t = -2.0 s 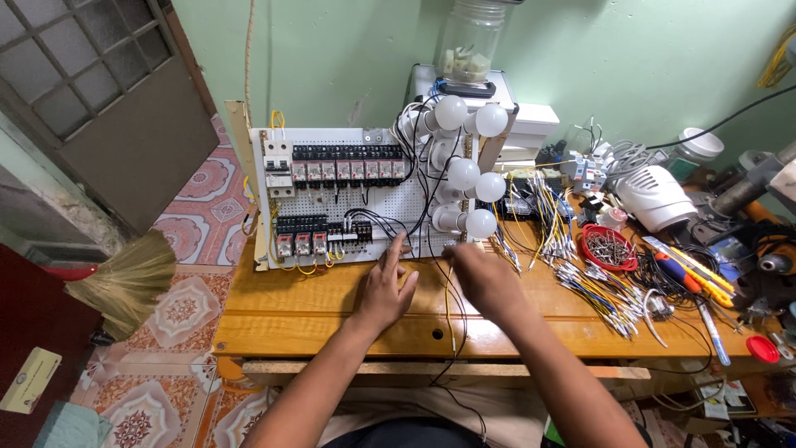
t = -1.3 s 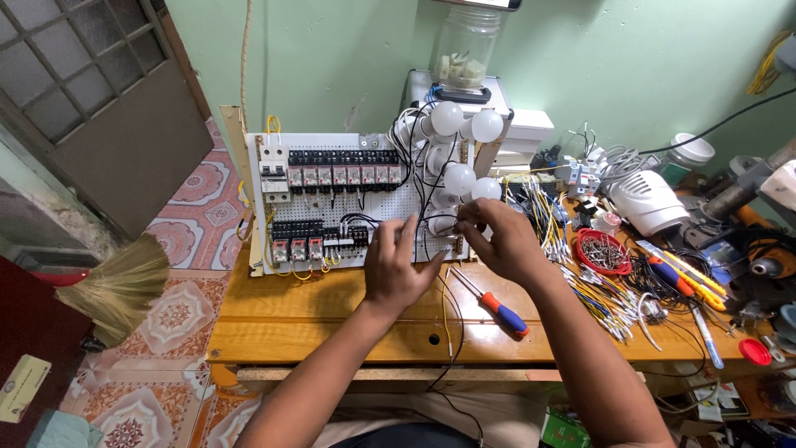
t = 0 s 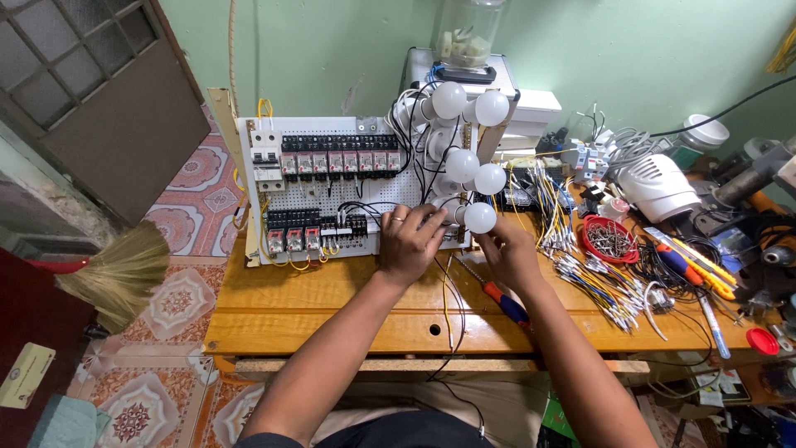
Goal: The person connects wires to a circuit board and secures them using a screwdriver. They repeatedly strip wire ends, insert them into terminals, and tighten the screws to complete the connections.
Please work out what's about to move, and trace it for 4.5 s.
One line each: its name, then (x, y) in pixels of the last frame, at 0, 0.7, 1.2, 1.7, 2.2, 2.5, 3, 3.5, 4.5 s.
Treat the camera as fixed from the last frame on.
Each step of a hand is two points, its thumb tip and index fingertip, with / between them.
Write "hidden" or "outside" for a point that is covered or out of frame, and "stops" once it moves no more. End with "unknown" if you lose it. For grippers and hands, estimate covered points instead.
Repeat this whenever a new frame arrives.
long black wire: (463, 317) (460, 312) (460, 294) (453, 293) (449, 295) (449, 293) (468, 297) (437, 313) (362, 318)
left hand: (441, 228)/(444, 212) (428, 235)/(431, 227) (456, 337)/(465, 314) (457, 339)/(465, 310) (460, 338)/(465, 315) (453, 340)/(452, 313) (472, 346)/(479, 315) (418, 383)/(424, 350) (228, 432)/(203, 406)
right hand: (476, 228)/(478, 229) (513, 211)/(512, 205) (499, 219)/(499, 215) (503, 218)/(501, 216) (502, 217)/(499, 215) (500, 220)/(499, 216) (497, 219)/(497, 221) (499, 222)/(499, 223) (531, 206)/(530, 209)

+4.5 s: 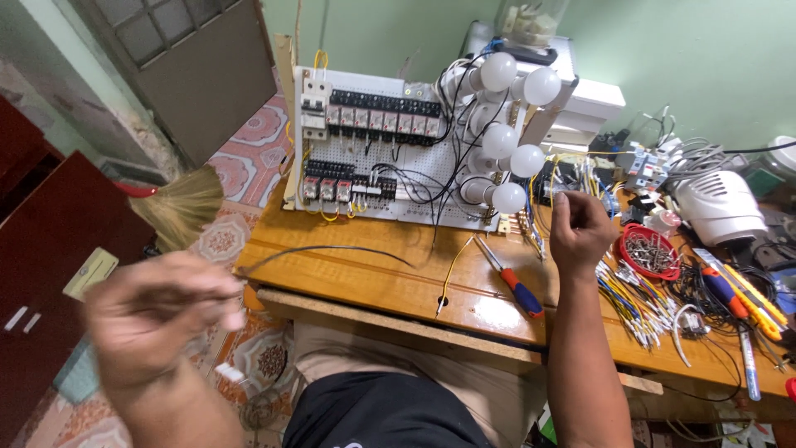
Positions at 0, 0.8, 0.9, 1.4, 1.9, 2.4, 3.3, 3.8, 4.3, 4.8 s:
long black wire: (361, 249) (419, 244) (427, 228) (417, 207) (416, 204) (409, 211) (402, 220) (418, 231) (398, 252) (394, 248)
short yellow wire: (449, 274) (449, 274) (447, 244) (470, 272) stops
left hand: (226, 312)/(210, 285) (387, 259)/(389, 257) (385, 241)/(385, 237) (380, 226)/(381, 226) (405, 253)/(402, 234) (404, 251)/(406, 236) (394, 264)/(392, 264) (380, 272)/(383, 267) (364, 172)/(364, 173) (376, 169)/(375, 162)
right hand: (562, 195)/(560, 198) (439, 243)/(438, 232) (443, 257)/(446, 253) (397, 266)/(398, 265) (405, 262)/(401, 264) (410, 263)/(403, 270) (399, 272)/(395, 259) (398, 284)/(399, 279) (402, 284)/(400, 272) (521, 279)/(519, 274)

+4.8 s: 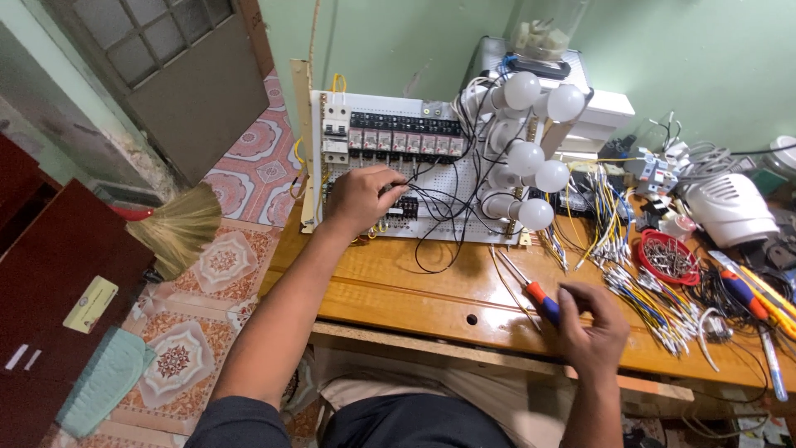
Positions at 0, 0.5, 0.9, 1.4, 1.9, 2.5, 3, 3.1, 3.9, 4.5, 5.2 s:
orange and blue screwdriver: (534, 291) (535, 290) (535, 291) (536, 292) (530, 293) (417, 233) (406, 233) (409, 236) (402, 217) (399, 220) (462, 223)
long black wire: (432, 270) (431, 268) (431, 268) (431, 268) (432, 268) (444, 223) (444, 219) (444, 220) (451, 209) (448, 210) (435, 268)
right hand: (563, 294)/(561, 289) (557, 300)/(561, 294) (546, 303)/(555, 295) (538, 310)/(552, 296) (538, 310)/(557, 301) (416, 253)/(414, 252) (399, 249)/(386, 239) (401, 249)/(386, 237) (397, 237)/(391, 229) (398, 240)/(390, 233) (469, 236)/(463, 234)

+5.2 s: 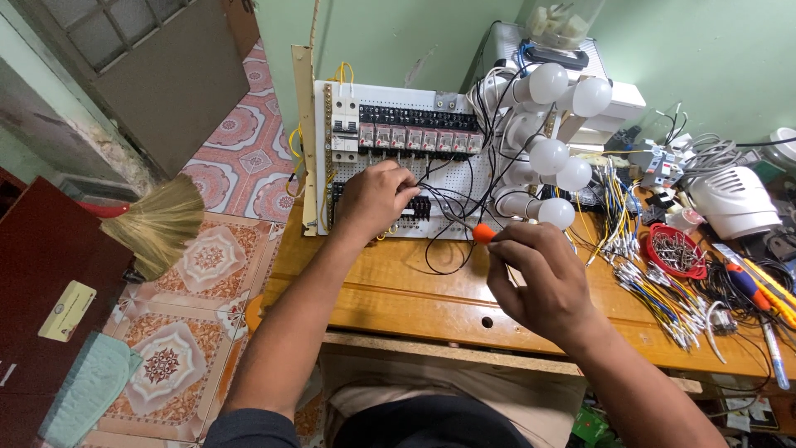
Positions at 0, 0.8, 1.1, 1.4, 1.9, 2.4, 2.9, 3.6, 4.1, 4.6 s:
orange and blue screwdriver: (484, 233) (508, 287) (526, 297) (657, 336) (741, 366) (712, 347) (701, 356) (685, 245) (647, 215) (735, 208)
long black wire: (444, 273) (445, 271) (446, 273) (442, 269) (436, 271) (450, 272) (453, 274) (460, 276) (468, 277) (468, 278)
left hand: (413, 191)/(412, 187) (418, 195)/(413, 191) (412, 199)/(407, 200) (408, 195)/(404, 182) (393, 191)/(388, 178) (410, 191)/(404, 180) (412, 194)/(408, 184) (416, 195)/(412, 183) (419, 199)/(417, 190) (425, 197)/(419, 189)
right hand: (494, 247)/(489, 247) (531, 308)/(541, 303) (550, 316)/(562, 312) (703, 342)/(743, 333) (712, 349)/(719, 342) (688, 343)/(695, 330) (679, 350)/(688, 343) (678, 253)/(685, 245) (635, 219)/(638, 212) (714, 213)/(716, 202)

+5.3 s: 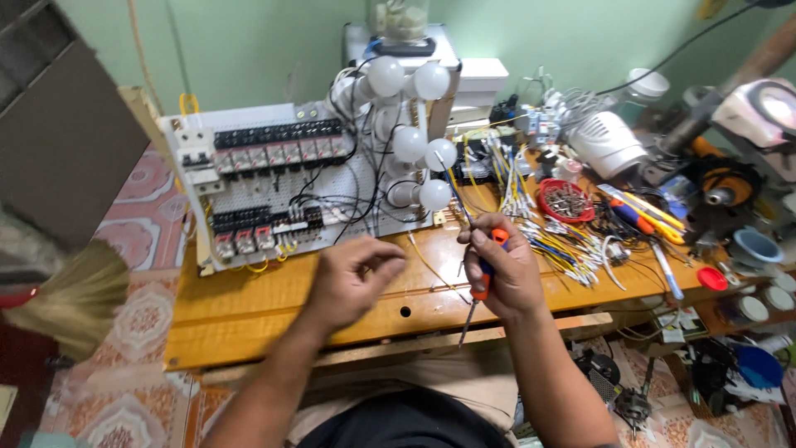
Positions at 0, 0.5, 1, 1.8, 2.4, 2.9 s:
orange and blue screwdriver: (481, 285) (449, 280) (432, 307) (426, 307) (428, 313) (430, 326)
short black wire with white ends: (458, 199) (375, 225) (369, 227) (318, 256) (272, 163) (281, 165)
left hand: (402, 260)/(405, 255) (410, 266)/(414, 271) (396, 274)/(404, 280) (375, 277)/(376, 272) (293, 211)/(294, 200) (297, 213)/(299, 201)
right hand: (477, 236)/(477, 227) (420, 262)/(419, 252) (392, 296)/(400, 290) (393, 295)/(395, 294) (400, 300)/(403, 304) (408, 298)/(405, 295)

